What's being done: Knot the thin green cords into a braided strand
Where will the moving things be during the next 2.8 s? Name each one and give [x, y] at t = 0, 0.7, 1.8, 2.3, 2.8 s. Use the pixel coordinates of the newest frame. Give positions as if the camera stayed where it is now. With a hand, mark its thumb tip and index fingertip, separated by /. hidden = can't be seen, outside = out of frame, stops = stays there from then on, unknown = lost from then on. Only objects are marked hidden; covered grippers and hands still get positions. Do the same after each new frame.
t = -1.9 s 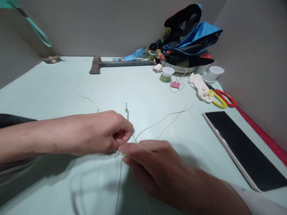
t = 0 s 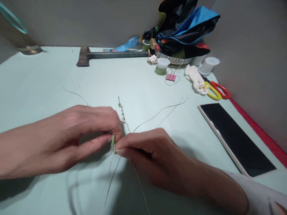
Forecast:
thin green cords, partly braided: [121, 134] [119, 135] [118, 138] stops
right hand: [123, 156]/[138, 166] [118, 153]/[120, 166] [119, 154]/[114, 164] [118, 154]/[113, 163] [119, 159]/[123, 177]

